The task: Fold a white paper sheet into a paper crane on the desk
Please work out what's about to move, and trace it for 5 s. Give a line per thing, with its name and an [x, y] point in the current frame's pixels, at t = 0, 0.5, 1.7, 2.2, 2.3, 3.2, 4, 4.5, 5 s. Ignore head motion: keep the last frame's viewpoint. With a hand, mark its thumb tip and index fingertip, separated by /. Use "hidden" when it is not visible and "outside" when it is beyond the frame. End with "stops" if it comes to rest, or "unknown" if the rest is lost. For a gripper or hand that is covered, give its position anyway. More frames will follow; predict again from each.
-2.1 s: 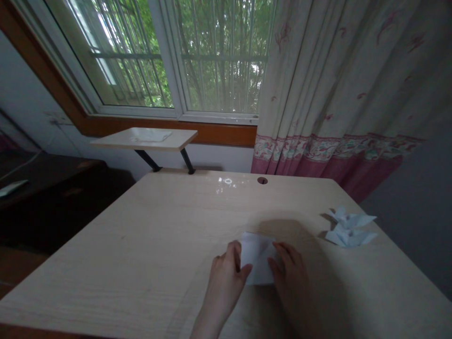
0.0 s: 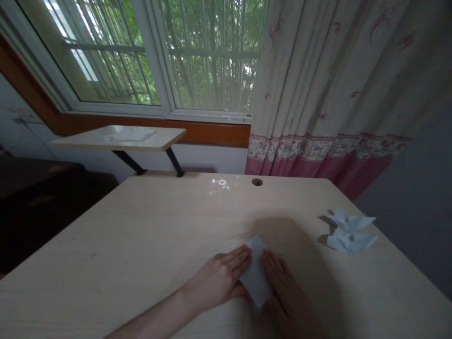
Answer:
white paper sheet: [256, 271] [257, 270] [255, 283] [252, 277] [252, 276] [243, 281] [243, 282] [240, 281] [251, 289]
left hand: [248, 294]/[256, 261] [245, 281]/[257, 268] [239, 254]/[247, 242] [237, 243]/[245, 235] [237, 244]/[247, 236] [237, 246]/[248, 237] [236, 243]/[244, 235] stops
right hand: [266, 292]/[267, 260] [270, 291]/[263, 258] [283, 263]/[278, 246] [283, 261]/[276, 245] [278, 260]/[271, 243] [251, 257]/[260, 237] [250, 259]/[259, 237] [246, 271]/[259, 239] unknown

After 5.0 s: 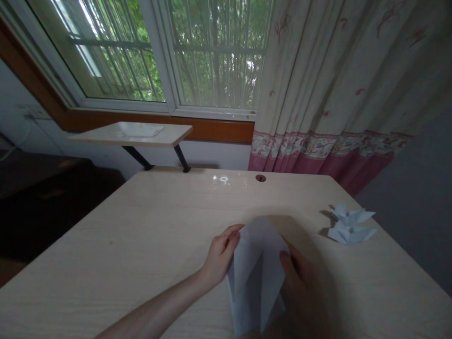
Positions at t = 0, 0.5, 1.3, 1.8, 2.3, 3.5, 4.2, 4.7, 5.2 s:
white paper sheet: [256, 273] [258, 276] [260, 273] [259, 280] [259, 286] [259, 271] [268, 263] [268, 262] [266, 268]
left hand: [239, 233]/[247, 226] [241, 236]/[249, 230] [242, 247]/[251, 258] [250, 249]/[255, 243] [250, 266]/[249, 236] [247, 253]/[245, 238] [255, 291]/[257, 229] [256, 275]/[258, 235] [246, 258]/[259, 247]

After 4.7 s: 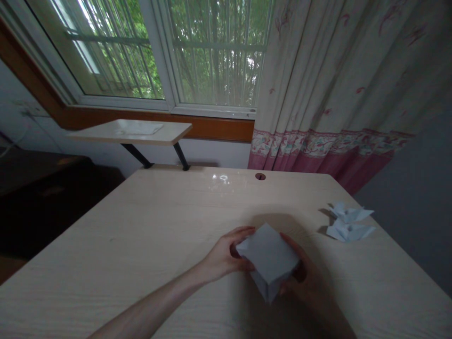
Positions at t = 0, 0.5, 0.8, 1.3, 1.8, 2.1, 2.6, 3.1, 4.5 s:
white paper sheet: [268, 259] [265, 265] [265, 270] [260, 275] [258, 274] [251, 272] [248, 270] [259, 273] [261, 267]
left hand: [256, 272]/[258, 233] [246, 255]/[259, 245] [245, 256]/[259, 244] [241, 235]/[240, 255] [241, 234]/[239, 251] [240, 234]/[239, 252] [240, 234]/[240, 252] [239, 231]/[236, 249] [234, 232]/[239, 220]
right hand: [277, 280]/[282, 237] [279, 259]/[276, 241] [276, 261]/[272, 241] [283, 247]/[267, 244] [272, 252]/[264, 242] [259, 255]/[258, 235] [247, 258]/[254, 234] [273, 248]/[265, 237] [310, 248]/[301, 232]

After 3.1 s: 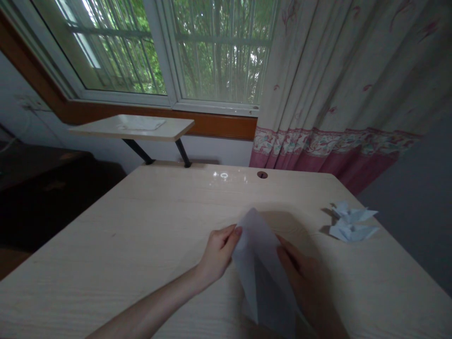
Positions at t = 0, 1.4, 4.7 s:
white paper sheet: [261, 271] [263, 265] [272, 261]
left hand: [242, 229]/[238, 247] [236, 230]/[241, 218] [266, 317]/[268, 295]
right hand: [276, 247]/[267, 236] [312, 247]/[303, 231] [333, 315]/[293, 289]

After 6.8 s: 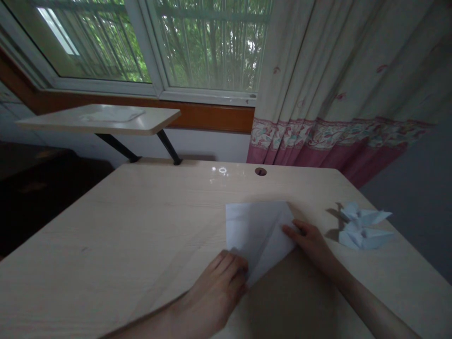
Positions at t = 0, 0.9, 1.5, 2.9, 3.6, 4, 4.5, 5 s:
white paper sheet: [257, 235] [257, 233] [253, 234] [256, 247] stops
left hand: [244, 285]/[248, 288] [246, 287]/[263, 263] [254, 298]/[258, 268] [253, 243]/[256, 239] [253, 237]/[262, 224] [252, 239]/[260, 225] [267, 251]/[261, 226] [266, 253]/[262, 224]
right hand: [282, 225]/[286, 236] [280, 251]/[267, 243] [271, 263]/[260, 244] [274, 254]/[261, 238] [272, 256]/[260, 239] [274, 258]/[263, 241] [279, 291]/[267, 264] [278, 292]/[268, 265]

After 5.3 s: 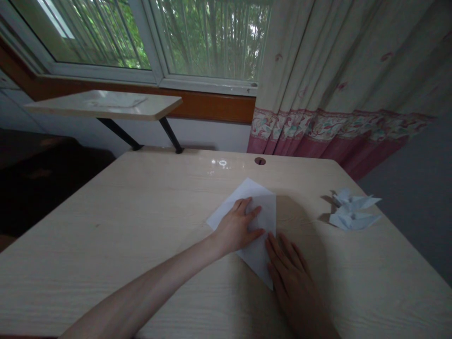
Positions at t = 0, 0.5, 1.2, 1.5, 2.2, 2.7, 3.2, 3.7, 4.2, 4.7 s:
right hand: [273, 267]/[263, 241] [280, 284]/[268, 254] [282, 290]/[269, 254] [281, 294]/[268, 255] [287, 326]/[268, 278] [301, 329]/[272, 291] [276, 235]/[278, 238] [279, 231]/[280, 236] [281, 228]/[282, 236] [277, 230]/[281, 237]

